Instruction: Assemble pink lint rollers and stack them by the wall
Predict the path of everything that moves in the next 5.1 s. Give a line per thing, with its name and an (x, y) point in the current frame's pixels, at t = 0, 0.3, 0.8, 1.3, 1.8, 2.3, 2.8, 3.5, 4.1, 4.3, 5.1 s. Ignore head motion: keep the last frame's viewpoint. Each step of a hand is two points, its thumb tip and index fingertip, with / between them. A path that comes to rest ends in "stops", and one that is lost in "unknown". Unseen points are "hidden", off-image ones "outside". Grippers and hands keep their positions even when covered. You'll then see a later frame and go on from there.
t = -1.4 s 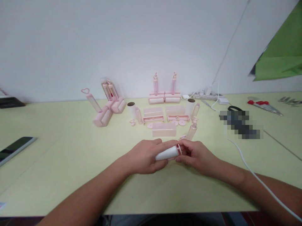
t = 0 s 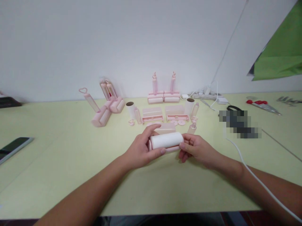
white lint roll: (166, 140) (166, 140) (163, 148) (163, 153) (162, 151) (162, 148) (154, 140) (148, 135) (147, 138) (152, 142) (156, 146)
pink roller holder frame: (169, 149) (169, 148) (163, 158) (164, 164) (163, 161) (165, 157) (161, 144) (155, 139) (155, 142) (160, 146) (163, 149)
clear pink roller handle: (192, 128) (192, 128) (192, 128) (192, 128) (192, 128) (192, 128) (192, 128) (192, 129) (180, 146) (175, 150) (176, 152)
left hand: (164, 151)/(160, 126) (162, 149)/(158, 126) (161, 151)/(164, 135) (166, 158)/(167, 143) (165, 154)/(169, 144) (164, 154)/(167, 139) (154, 137)/(157, 127) (154, 136)/(155, 122) (155, 136)/(156, 126) (160, 141)/(159, 131) (164, 147)/(161, 134)
right hand: (178, 144)/(173, 141) (177, 147)/(172, 142) (175, 154)/(173, 152) (174, 155)/(176, 157) (174, 156)/(170, 150) (175, 159)/(174, 155) (192, 136)/(193, 138) (185, 134)/(187, 126) (180, 154)/(177, 150) (177, 158)/(176, 154) (177, 160)/(172, 154)

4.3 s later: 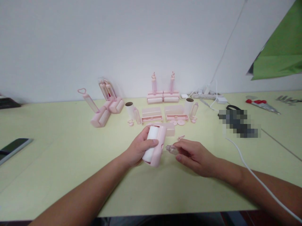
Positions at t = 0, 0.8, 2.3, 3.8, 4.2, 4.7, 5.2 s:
white lint roll: (151, 142) (155, 146) (145, 137) (144, 138) (144, 139) (141, 134) (142, 135)
pink roller holder frame: (159, 146) (163, 149) (153, 139) (152, 141) (152, 141) (151, 134) (151, 137)
clear pink roller handle: (174, 150) (175, 153) (171, 139) (170, 137) (170, 138) (167, 140) (166, 135)
pink heart-shaped handle cap: (181, 137) (181, 137) hidden (189, 135) (189, 137) (185, 141) (181, 134)
left hand: (159, 141)/(158, 131) (163, 147)/(160, 134) (154, 134)/(149, 124) (158, 136)/(149, 126) (157, 136)/(149, 126) (152, 144)/(145, 122) (154, 137)/(146, 120)
right hand: (177, 158)/(175, 154) (176, 160)/(171, 154) (183, 140)/(182, 140) (185, 138)/(182, 134) (184, 140)/(182, 135) (181, 141)/(181, 147) (179, 148)/(178, 131)

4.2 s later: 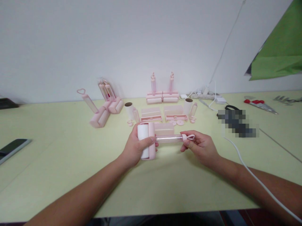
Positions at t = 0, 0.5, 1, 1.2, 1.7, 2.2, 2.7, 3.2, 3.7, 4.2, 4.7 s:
white lint roll: (143, 139) (141, 135) (142, 136) (150, 141) (151, 143) (153, 145) (153, 145) (157, 141) (158, 140) (162, 131) (163, 131)
pink roller holder frame: (152, 141) (150, 135) (150, 138) (157, 144) (159, 146) (160, 148) (160, 148) (166, 144) (166, 143) (169, 135) (169, 135)
clear pink roller handle: (169, 139) (166, 141) (166, 136) (170, 145) (173, 148) (173, 150) (173, 150) (178, 148) (177, 146) (179, 141) (179, 140)
pink heart-shaped handle cap: (188, 137) (184, 141) (180, 135) hidden hidden hidden hidden hidden hidden hidden hidden
translucent pink roller cover: (164, 129) (164, 129) (164, 129) (164, 129) (164, 129) (164, 129) (164, 129) (164, 129) (155, 123) (147, 118) (155, 125)
left hand: (157, 137)/(149, 126) (152, 145)/(145, 123) (153, 137)/(145, 121) (160, 142)/(154, 126) (161, 144)/(158, 128) (163, 147)/(159, 128) (162, 147)/(159, 128) (151, 130)/(151, 121) (159, 142)/(160, 128) (145, 125)/(142, 120) (153, 134)/(152, 125)
right hand: (184, 140)/(181, 136) (180, 142)/(181, 148) (178, 149)/(177, 132) (176, 157)/(172, 142) (179, 154)/(174, 146) (177, 157)/(173, 151) (178, 157)/(174, 150) (179, 155)/(175, 148) (178, 153)/(175, 148) (180, 146)/(178, 141) (180, 146)/(178, 140)

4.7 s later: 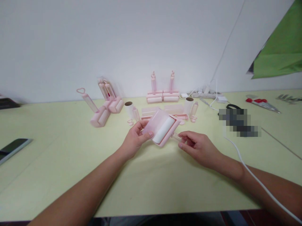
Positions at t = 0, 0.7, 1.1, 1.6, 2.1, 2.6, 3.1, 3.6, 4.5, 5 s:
white lint roll: (163, 130) (163, 131) (162, 131) (161, 131) (162, 132) (162, 126) (165, 110) (168, 95) (173, 102) (173, 102)
pink roller holder frame: (169, 134) (169, 134) (169, 135) (168, 136) (169, 136) (171, 131) (170, 109) (169, 89) (174, 97) (173, 97)
clear pink roller handle: (180, 139) (180, 140) (179, 141) (179, 142) (179, 143) (183, 149) (191, 147) (170, 69) (173, 85) (174, 85)
pink heart-shaped handle cap: hidden hidden hidden hidden hidden hidden (211, 156) (171, 55) (174, 77) (174, 77)
translucent pink roller cover: (155, 124) (155, 124) (158, 127) (159, 130) (161, 131) (161, 125) (164, 110) (168, 96) (173, 102) (172, 103)
left hand: (153, 133)/(152, 124) (155, 134)/(155, 125) (156, 135)/(155, 131) (159, 138)/(160, 122) (163, 140)/(163, 124) (170, 153)/(175, 140) (181, 145)/(186, 140) (171, 79)/(166, 76) (173, 91)/(172, 89) (174, 86)/(169, 85)
right hand: (180, 145)/(178, 139) (180, 145)/(177, 140) (180, 145)/(177, 141) (180, 146)/(177, 141) (179, 148)/(177, 147) (177, 145)/(178, 151) (187, 139)/(184, 150) (174, 154)/(171, 153) (175, 156)/(170, 153) (176, 156)/(171, 153)

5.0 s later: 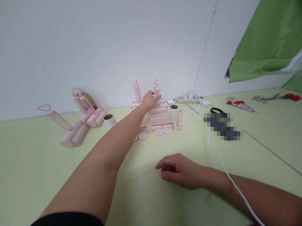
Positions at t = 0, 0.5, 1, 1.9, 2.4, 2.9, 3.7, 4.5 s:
clear pink roller handle: (117, 132) (117, 132) (117, 132) (117, 132) (117, 132) (117, 132) (112, 130) (169, 167)
left hand: (159, 95)/(154, 94) (150, 93)/(149, 100) (151, 94)/(150, 101) (156, 111)/(155, 107) (137, 97)/(134, 97) (106, 130)/(105, 128) (117, 128)/(114, 126) (117, 138)/(118, 135)
right hand: (162, 177)/(157, 173) (162, 177)/(156, 173) (162, 177)/(156, 173) (162, 178)/(156, 173) (162, 178)/(156, 174) (162, 178)/(157, 173) (160, 178)/(158, 176) (162, 159)/(164, 166)

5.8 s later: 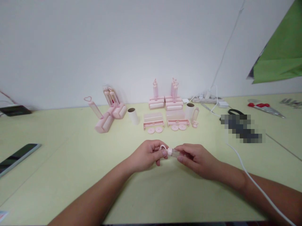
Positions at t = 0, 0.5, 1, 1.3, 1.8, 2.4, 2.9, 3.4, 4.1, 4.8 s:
clear pink roller handle: (177, 153) (177, 159) (176, 160) (173, 157) (156, 139) (159, 141) stops
pink heart-shaped handle cap: (166, 150) (166, 156) (166, 158) (165, 155) (146, 143) stops
white lint roll: (133, 116) (133, 116) (133, 116) (133, 116) (133, 116) (133, 116) (133, 116) (133, 116) (180, 136) (179, 138)
left hand: (171, 152)/(168, 155) (171, 160)/(165, 167) (170, 163)/(162, 169) (168, 158)/(162, 163) (146, 145)/(145, 146) (145, 143)/(145, 143) (146, 138)/(146, 138) (134, 115)/(132, 111) (163, 134)/(161, 123) (153, 134)/(150, 132)
right hand: (178, 158)/(174, 154) (178, 165)/(173, 160) (178, 167)/(173, 161) (175, 162)/(171, 157) (184, 145)/(179, 143) (190, 155)/(181, 150) (188, 157)/(178, 151) (186, 156)/(176, 152) (187, 141)/(183, 135) (185, 143)/(182, 136)

